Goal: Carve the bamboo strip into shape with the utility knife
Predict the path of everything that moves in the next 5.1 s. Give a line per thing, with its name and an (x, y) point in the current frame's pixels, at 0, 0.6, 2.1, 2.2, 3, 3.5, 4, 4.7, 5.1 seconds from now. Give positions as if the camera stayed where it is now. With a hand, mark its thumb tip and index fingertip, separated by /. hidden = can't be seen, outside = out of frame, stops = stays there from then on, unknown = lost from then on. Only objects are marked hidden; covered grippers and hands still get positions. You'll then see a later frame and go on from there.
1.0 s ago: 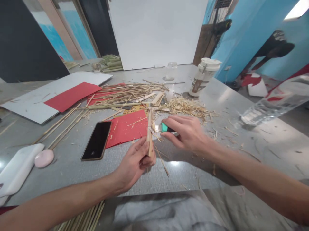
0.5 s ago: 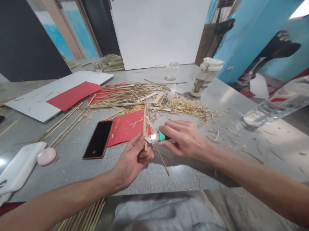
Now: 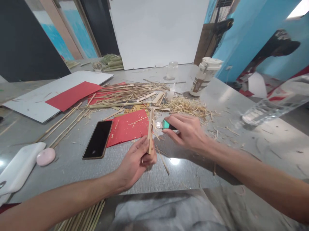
green and black utility knife: (168, 125) (164, 131) (169, 127) (169, 128) (173, 120) (169, 129) (170, 138) (169, 141) (168, 140)
left hand: (151, 138)/(148, 152) (150, 138)/(145, 153) (149, 133)/(150, 136) (148, 131)/(149, 136) (148, 135)/(144, 141) (148, 137)/(144, 140) (149, 137)/(142, 140) (151, 136)/(144, 139) (155, 133)/(145, 140)
right hand: (161, 130)/(166, 129) (159, 134)/(164, 130) (159, 136)/(167, 129) (161, 132)/(168, 130) (163, 122)/(167, 124) (168, 131)/(161, 127) (167, 138)/(156, 130) (165, 139)/(156, 134) (163, 139)/(154, 133)

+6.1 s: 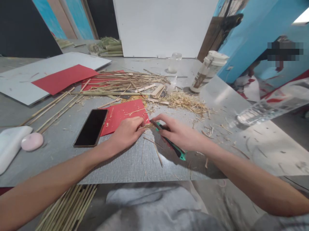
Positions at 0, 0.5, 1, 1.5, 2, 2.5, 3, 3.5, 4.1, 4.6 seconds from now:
flat bamboo strip: (144, 126) (144, 126) (144, 126) (148, 125) (152, 126) (149, 141) (148, 139) (148, 139) (145, 132) (142, 129)
green and black utility knife: (167, 137) (166, 138) (167, 137) (174, 119) (173, 121) (175, 118) (171, 118) (168, 122) (168, 119) (162, 124)
left hand: (151, 126)/(141, 131) (151, 126)/(141, 132) (149, 126)/(140, 131) (147, 128)/(144, 130) (148, 131)/(152, 126) (154, 136)/(158, 139) (157, 138)/(154, 140) (158, 138)/(155, 140) (150, 126)/(151, 134) (150, 129)/(149, 131)
right hand: (160, 131)/(152, 125) (162, 132)/(152, 125) (158, 131)/(152, 125) (160, 118)/(162, 113) (160, 117)/(161, 117) (164, 121)/(164, 120) (160, 117)/(157, 116) (158, 122)/(163, 128) (156, 121)/(157, 123) (157, 127)/(154, 124)

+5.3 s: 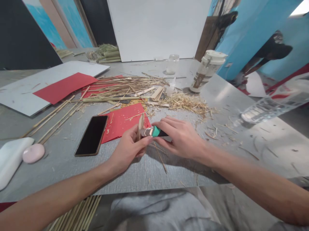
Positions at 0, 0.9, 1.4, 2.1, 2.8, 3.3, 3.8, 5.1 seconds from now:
left hand: (155, 135)/(148, 136) (155, 134)/(148, 136) (155, 134)/(148, 136) (155, 134)/(147, 136) (156, 135)/(148, 136) (155, 134)/(147, 138) (154, 133)/(146, 137) (150, 127)/(143, 109)
right hand: (154, 138)/(153, 131) (151, 139)/(153, 130) (152, 139)/(153, 130) (151, 139)/(153, 130) (153, 138)/(154, 131) (151, 139)/(154, 130) (151, 137)/(154, 129) (153, 132)/(155, 124)

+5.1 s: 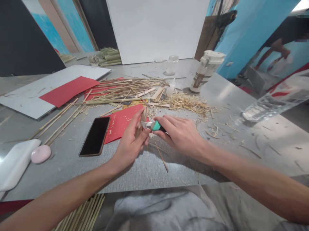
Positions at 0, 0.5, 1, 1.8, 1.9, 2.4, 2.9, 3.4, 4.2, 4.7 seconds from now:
left hand: (151, 127)/(144, 110) (154, 130)/(146, 118) (153, 130)/(146, 114) (153, 133)/(145, 113) (153, 132)/(146, 113) (152, 130)/(147, 119) (152, 130)/(147, 120) stops
right hand: (153, 132)/(156, 124) (153, 134)/(156, 126) (153, 134)/(156, 126) (153, 137)/(154, 125) (153, 136)/(155, 125) (153, 135)/(156, 128) (153, 134)/(158, 129) stops

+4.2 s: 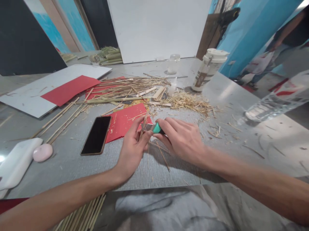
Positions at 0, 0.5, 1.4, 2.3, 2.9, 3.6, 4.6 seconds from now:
green and black utility knife: (159, 129) (158, 128) (171, 124) (167, 124) (162, 131) (161, 132) (159, 131)
left hand: (153, 129)/(147, 118) (152, 128)/(146, 120) (149, 127)/(147, 121) (149, 125)/(147, 129) (158, 135)/(147, 133) (155, 131)/(143, 135) (154, 130)/(143, 136)
right hand: (153, 133)/(159, 129) (154, 132)/(159, 130) (165, 113)/(162, 126) (160, 128)/(159, 127) (157, 136)/(157, 130) (155, 137)/(158, 131) (154, 135)/(157, 130)

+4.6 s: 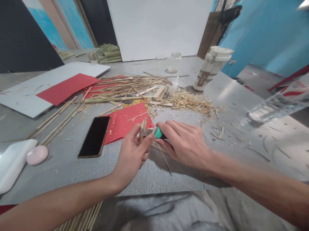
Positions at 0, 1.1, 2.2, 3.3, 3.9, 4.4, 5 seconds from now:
flat bamboo strip: (142, 133) (140, 131) (146, 138) (147, 142) (149, 140) (150, 134) (146, 131)
green and black utility knife: (161, 133) (180, 111) (173, 130) (172, 129) (170, 122) (167, 129) (162, 132)
left hand: (156, 132)/(144, 138) (146, 125)/(146, 140) (149, 125)/(155, 130) (146, 127)/(155, 133) (150, 127)/(160, 129) (159, 133)/(153, 133) (158, 133)/(147, 135)
right hand: (155, 138)/(159, 132) (171, 109)/(177, 119) (159, 120)/(162, 131) (160, 119)/(161, 131) (162, 120)/(164, 130) (162, 133)/(161, 130) (157, 137)/(160, 133)

